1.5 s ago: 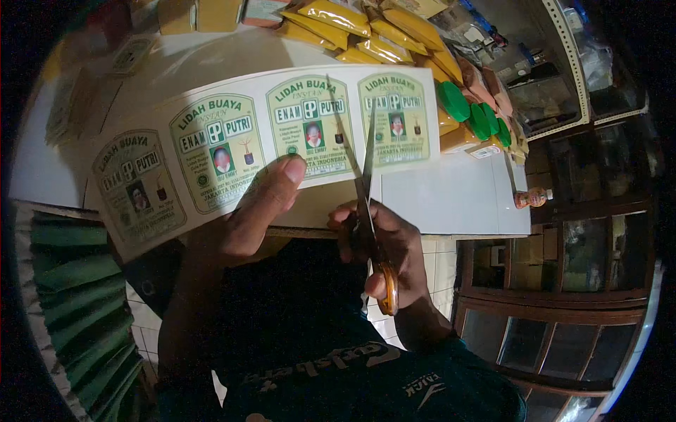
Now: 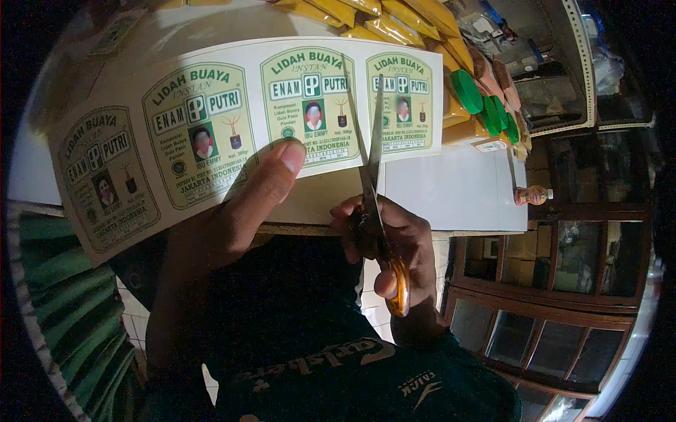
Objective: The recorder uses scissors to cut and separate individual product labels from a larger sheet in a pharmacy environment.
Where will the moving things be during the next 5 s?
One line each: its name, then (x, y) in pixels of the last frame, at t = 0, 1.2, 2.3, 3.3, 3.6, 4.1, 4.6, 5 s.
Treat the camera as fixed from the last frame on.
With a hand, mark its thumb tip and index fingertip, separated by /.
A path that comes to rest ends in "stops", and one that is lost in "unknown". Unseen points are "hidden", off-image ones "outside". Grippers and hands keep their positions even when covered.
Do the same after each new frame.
orange-handled scissors: (372, 206) (364, 194) (378, 151) (429, 155) (394, 150) (390, 154) (431, 150) (472, 197)
green and white label sheet: (254, 129) (262, 131) (264, 134) (279, 130) (271, 142) (280, 136) (275, 142) (252, 108)
left hand: (282, 178)/(281, 163) (298, 136)/(283, 135) (284, 172)/(282, 159) (174, 160)/(144, 65) (178, 143)/(180, 86) (186, 150)/(168, 90) (231, 195)/(239, 140) (252, 138)/(246, 132)
right hand: (368, 298)/(344, 216) (339, 254)/(337, 201) (390, 195)/(343, 152) (367, 160)/(393, 129) (356, 164)/(382, 117) (362, 168)/(374, 134) (387, 163)/(398, 128) (427, 231)/(423, 172)

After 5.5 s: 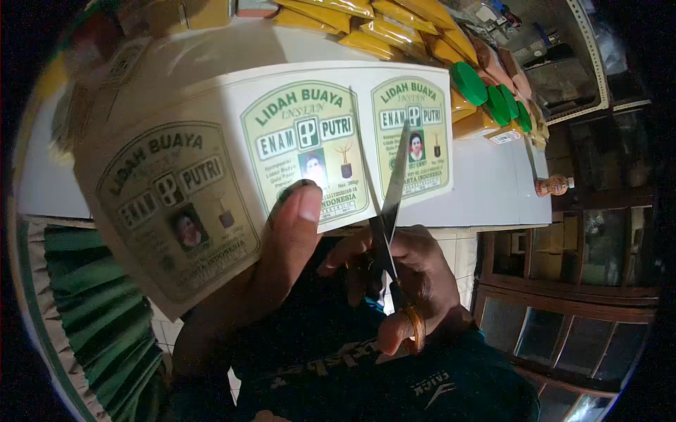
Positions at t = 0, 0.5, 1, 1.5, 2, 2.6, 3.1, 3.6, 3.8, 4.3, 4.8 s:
orange-handled scissors: (383, 243) (389, 231) (386, 233) (384, 234) (389, 234) (388, 232) (378, 217) (379, 220) (389, 218) (391, 210) (484, 241)
green and white label sheet: hidden hidden hidden hidden hidden hidden hidden (308, 161) (310, 170) (309, 172) (269, 116)
right hand: (379, 361)/(344, 241) (377, 345)/(346, 235) (378, 344)/(348, 244) (381, 345)/(348, 249) (384, 345)/(349, 240) (388, 353)/(348, 242) (379, 323)/(344, 248) (376, 307)/(342, 242) (401, 295)/(345, 229) (388, 287)/(347, 212) (451, 323)/(429, 258)

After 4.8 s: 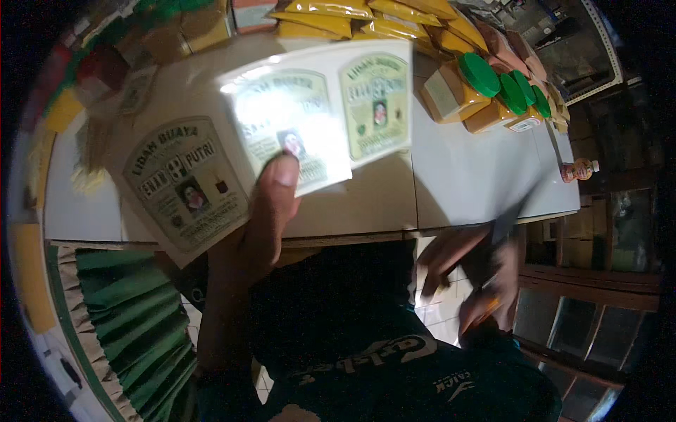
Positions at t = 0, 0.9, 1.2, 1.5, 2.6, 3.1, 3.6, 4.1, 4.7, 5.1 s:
orange-handled scissors: (494, 241) (412, 186) (419, 189) (467, 177) (418, 250) (399, 215) (411, 200) (403, 200) (394, 190) (447, 157)
green and white label sheet: (275, 142) (306, 175) (308, 177) (315, 204) (305, 168) (337, 190) (333, 194) (327, 189) (316, 181) (309, 174)
small green and white labels: hidden hidden hidden hidden hidden (426, 161) (438, 166) (424, 165) (395, 170) (395, 170)
left hand: (311, 179)/(290, 153) (232, 193)/(237, 173) (230, 187)/(239, 164) (242, 201)/(221, 138) (265, 196)/(223, 149) (316, 211)/(269, 162) (323, 215)/(295, 179) (318, 203)/(287, 173) (313, 199)/(289, 170) (301, 195)/(284, 165)
right hand: (463, 323)/(440, 260) (379, 187)/(381, 152) (381, 184)/(385, 164) (399, 196)/(408, 175) (417, 319)/(391, 274) (383, 283)/(363, 215) (398, 290)/(380, 193) (376, 267)/(371, 216) (367, 242)/(365, 208) (392, 182)/(406, 122)

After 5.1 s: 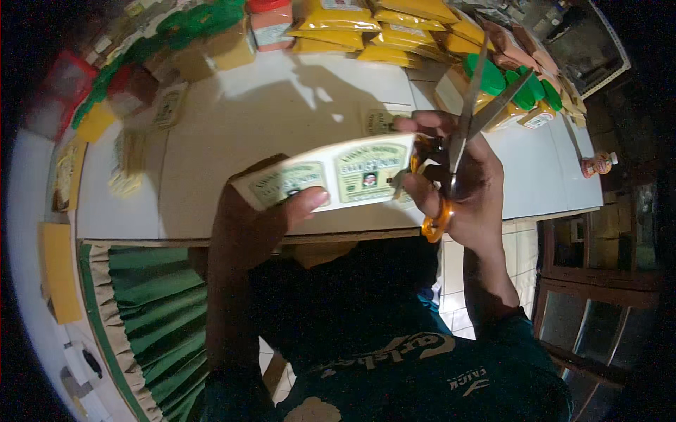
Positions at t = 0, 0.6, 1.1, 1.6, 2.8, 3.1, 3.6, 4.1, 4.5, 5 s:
orange-handled scissors: (457, 153) (370, 163) (394, 142) (468, 167) (373, 206) (374, 206) (373, 206) (371, 209) (374, 208) (378, 206)
green and white label sheet: (330, 174) (307, 179) (318, 167) (297, 145) (321, 148) (321, 146) (322, 146) (321, 145) (336, 157) (331, 157)
left hand: (324, 194)/(308, 167) (266, 194)/(268, 161) (271, 194)/(266, 177) (261, 186)/(260, 174) (285, 187)/(286, 178) (288, 186)/(287, 176) (288, 185)/(289, 178) (286, 184)/(287, 171) (302, 195)/(304, 178) (300, 194)/(301, 171)
right hand: (406, 179)/(418, 123) (371, 180)/(359, 145) (372, 168)/(367, 120) (411, 208)/(417, 134) (373, 297)/(356, 220) (371, 290)/(359, 217) (372, 295)/(356, 222) (364, 292)/(361, 236) (367, 292)/(360, 222) (359, 286)/(368, 231)

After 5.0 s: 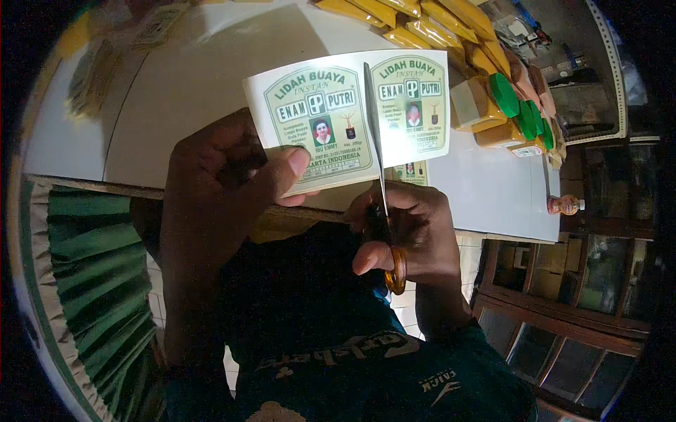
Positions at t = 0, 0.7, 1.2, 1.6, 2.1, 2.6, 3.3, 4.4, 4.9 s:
orange-handled scissors: (381, 190) (386, 187) (386, 176) (392, 263) (423, 183) (405, 224) (400, 186) (516, 221) (496, 196)
green and white label sheet: (351, 120) (352, 129) (352, 140) (318, 98) (333, 144) (324, 127) (364, 164) (393, 152) (384, 173)
small green and white labels: (409, 172) (409, 172) (409, 172) (409, 172) (409, 172) (409, 172) (409, 172) (409, 172) (417, 190)
left hand: (304, 153)/(305, 127) (326, 127)/(308, 100) (335, 137)/(312, 98) (294, 98)/(283, 73) (331, 134)/(318, 107) (328, 116)/(313, 92) (380, 153)/(361, 130) (385, 141)/(381, 102) (390, 167)/(383, 120)
right hand: (350, 277)/(357, 215) (373, 278)/(348, 178) (381, 265)/(353, 157) (403, 312)/(360, 263) (401, 266)/(384, 193) (420, 325)/(374, 247) (378, 244)/(377, 188) (502, 222)/(523, 229) (499, 218)/(509, 212)

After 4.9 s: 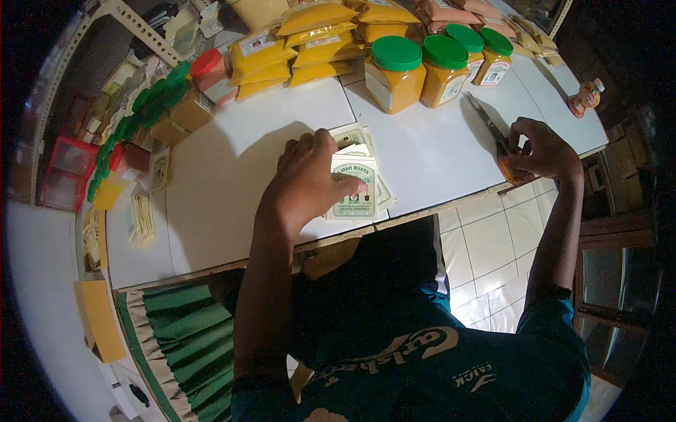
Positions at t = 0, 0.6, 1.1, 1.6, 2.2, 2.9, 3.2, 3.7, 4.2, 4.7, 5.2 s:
green and white label sheet: (353, 190) (263, 227) (250, 224) (273, 185) (286, 197) (279, 183) (261, 174) (158, 162) (167, 171) stops
small green and white labels: (353, 140) (351, 178) (358, 117) (290, 170) (299, 191) (289, 178) (269, 170) (159, 162) (167, 171) stops
small green and white labels: (375, 192) (268, 211) (240, 211) (266, 189) (280, 200) (274, 185) (256, 176) (157, 162) (166, 171) stops
left hand: (354, 183)/(328, 151) (257, 220)/(238, 197) (226, 212)/(236, 175) (256, 194)/(276, 156) (261, 208)/(242, 169) (288, 201)/(254, 160) (247, 190)/(217, 176) (176, 156)/(150, 132) (174, 165)/(169, 154) (157, 224)/(132, 202) (156, 215)/(140, 194)
right hand: (510, 161)/(520, 148) (372, 173)/(350, 137) (344, 110)/(341, 106) (307, 175)/(300, 138) (327, 186)/(295, 172) (318, 192)/(286, 169) (295, 199)/(261, 172) (300, 240)/(269, 206) (304, 252)/(268, 225) (304, 252)/(272, 221) (310, 251)/(273, 219)

